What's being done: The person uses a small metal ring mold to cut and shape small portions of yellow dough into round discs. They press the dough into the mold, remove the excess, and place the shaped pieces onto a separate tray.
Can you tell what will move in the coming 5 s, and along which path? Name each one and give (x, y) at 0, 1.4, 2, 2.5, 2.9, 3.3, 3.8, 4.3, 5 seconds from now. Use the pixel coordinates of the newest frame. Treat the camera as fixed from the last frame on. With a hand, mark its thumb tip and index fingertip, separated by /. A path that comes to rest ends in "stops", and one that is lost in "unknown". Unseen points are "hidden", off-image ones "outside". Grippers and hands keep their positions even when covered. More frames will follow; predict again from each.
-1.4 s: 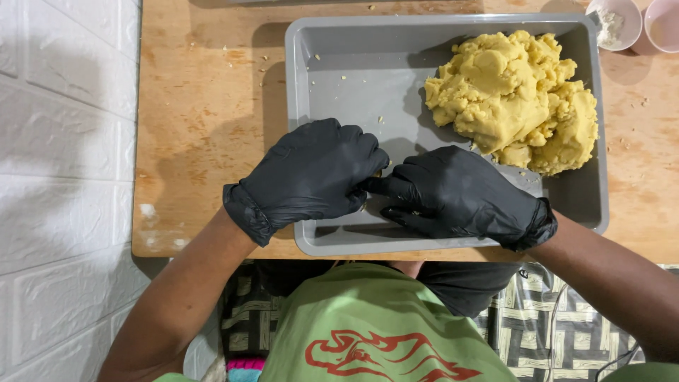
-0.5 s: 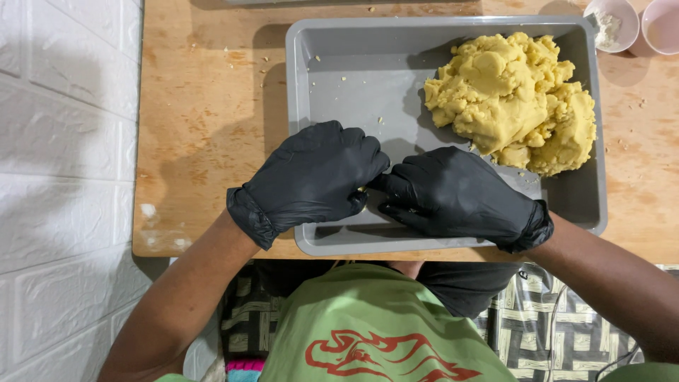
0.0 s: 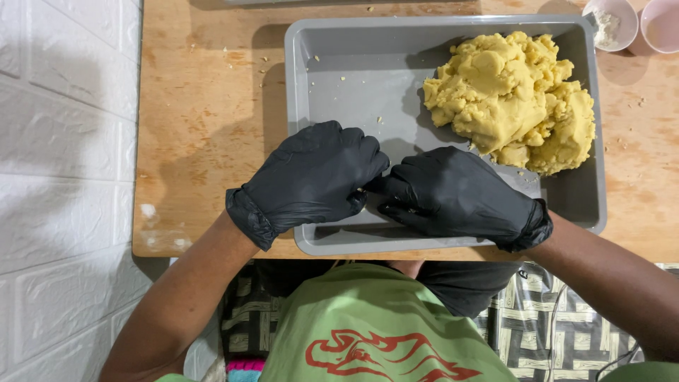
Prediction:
right hand: (387, 211)/(388, 199) (384, 200)/(397, 196) (378, 197)/(401, 196) (382, 202)/(394, 197) (385, 199)/(398, 197) (383, 201)/(397, 200) (381, 200)/(399, 197) stops

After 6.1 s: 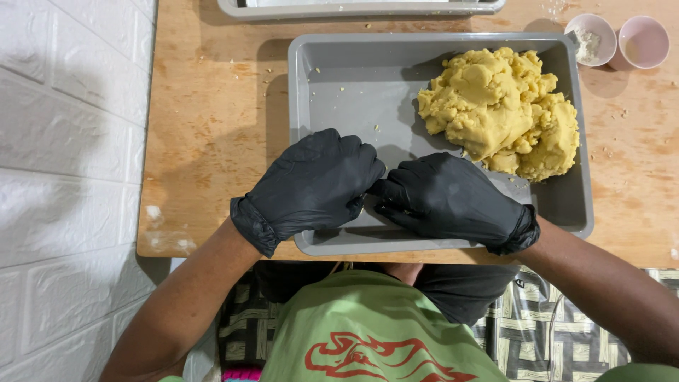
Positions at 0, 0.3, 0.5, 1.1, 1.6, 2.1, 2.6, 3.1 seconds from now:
small metal ring mold: hidden hidden hidden (372, 177) (327, 125) (310, 116) (309, 120) (305, 122)
left hand: (358, 184)/(359, 181) (357, 184)/(359, 180) (360, 186)/(358, 177) (357, 184)/(359, 174) (335, 146)/(336, 108) (310, 139)/(317, 97) (308, 141)/(314, 102) (305, 144)/(309, 104)
right hand: (375, 199)/(398, 199) (377, 201)/(398, 198) (380, 205)/(382, 191) (388, 197)/(381, 177) (390, 169)/(379, 149) (361, 182)/(347, 160) (359, 185)/(351, 166) (361, 198)/(348, 177)

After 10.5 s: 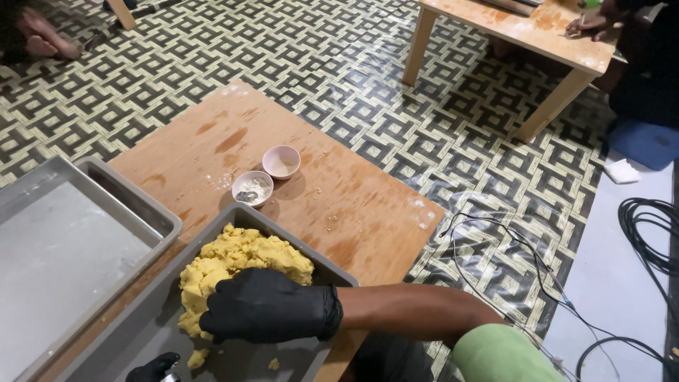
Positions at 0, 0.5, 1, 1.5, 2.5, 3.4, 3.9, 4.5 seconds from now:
small metal ring mold: hidden (159, 379) (168, 349) (151, 344) (147, 332) (139, 335) (168, 336) (164, 351)
right hand: (226, 327)/(208, 322) (181, 322)/(178, 332) (176, 318)/(180, 334) (204, 329)/(188, 312) (303, 150)/(282, 159) (277, 149)/(267, 154) (256, 246)/(243, 258) (198, 357)/(167, 374)

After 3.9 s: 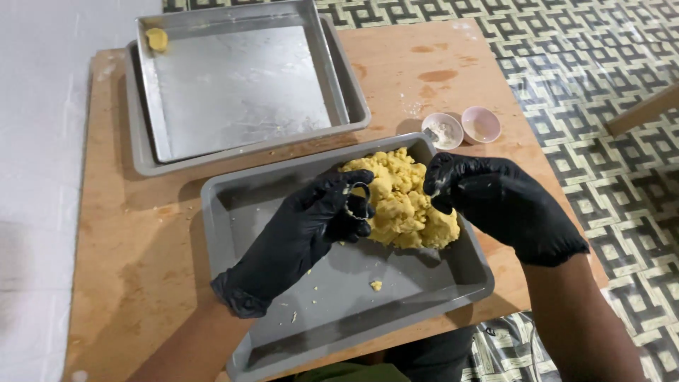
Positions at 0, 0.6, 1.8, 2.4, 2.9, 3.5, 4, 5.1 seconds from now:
small metal ring mold: (358, 201) (356, 210) (340, 200) (349, 217) (349, 213) (333, 204) (330, 198) (336, 209)
left hand: (347, 195)/(368, 174) (355, 214)/(371, 194) (335, 209)/(348, 177) (344, 221)/(368, 198) (341, 220)/(364, 196) (329, 214)/(341, 179) (329, 206)/(337, 177) (325, 202)/(335, 187)
right hand: (465, 181)/(441, 182) (383, 236)/(358, 230) (361, 242)/(342, 216) (372, 238)/(357, 217) (363, 238)/(352, 221) (360, 260)/(345, 216) (360, 237)/(347, 202) (359, 249)/(351, 203)

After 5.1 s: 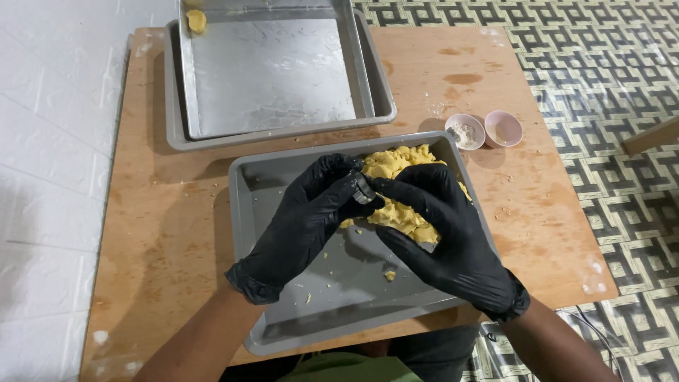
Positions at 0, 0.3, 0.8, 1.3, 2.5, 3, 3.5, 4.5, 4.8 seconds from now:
small metal ring mold: (363, 190) (364, 190) (364, 194) (340, 196) (317, 205) hidden hidden (311, 241) (315, 240)
left hand: (353, 181)/(363, 168) (364, 197)/(376, 168) (356, 195)/(380, 173) (331, 198)/(357, 175) (309, 207)/(328, 188) (325, 241)/(333, 237) (314, 248)/(334, 237) (317, 257)/(320, 216) (320, 266)/(324, 224)
right hand: (383, 227)/(380, 182) (367, 226)/(365, 200) (366, 226)/(363, 198) (384, 243)/(374, 227) (376, 265)/(370, 253) (409, 215)/(407, 200) (408, 209)/(400, 196) (338, 234)/(329, 219) (345, 236)/(339, 221)

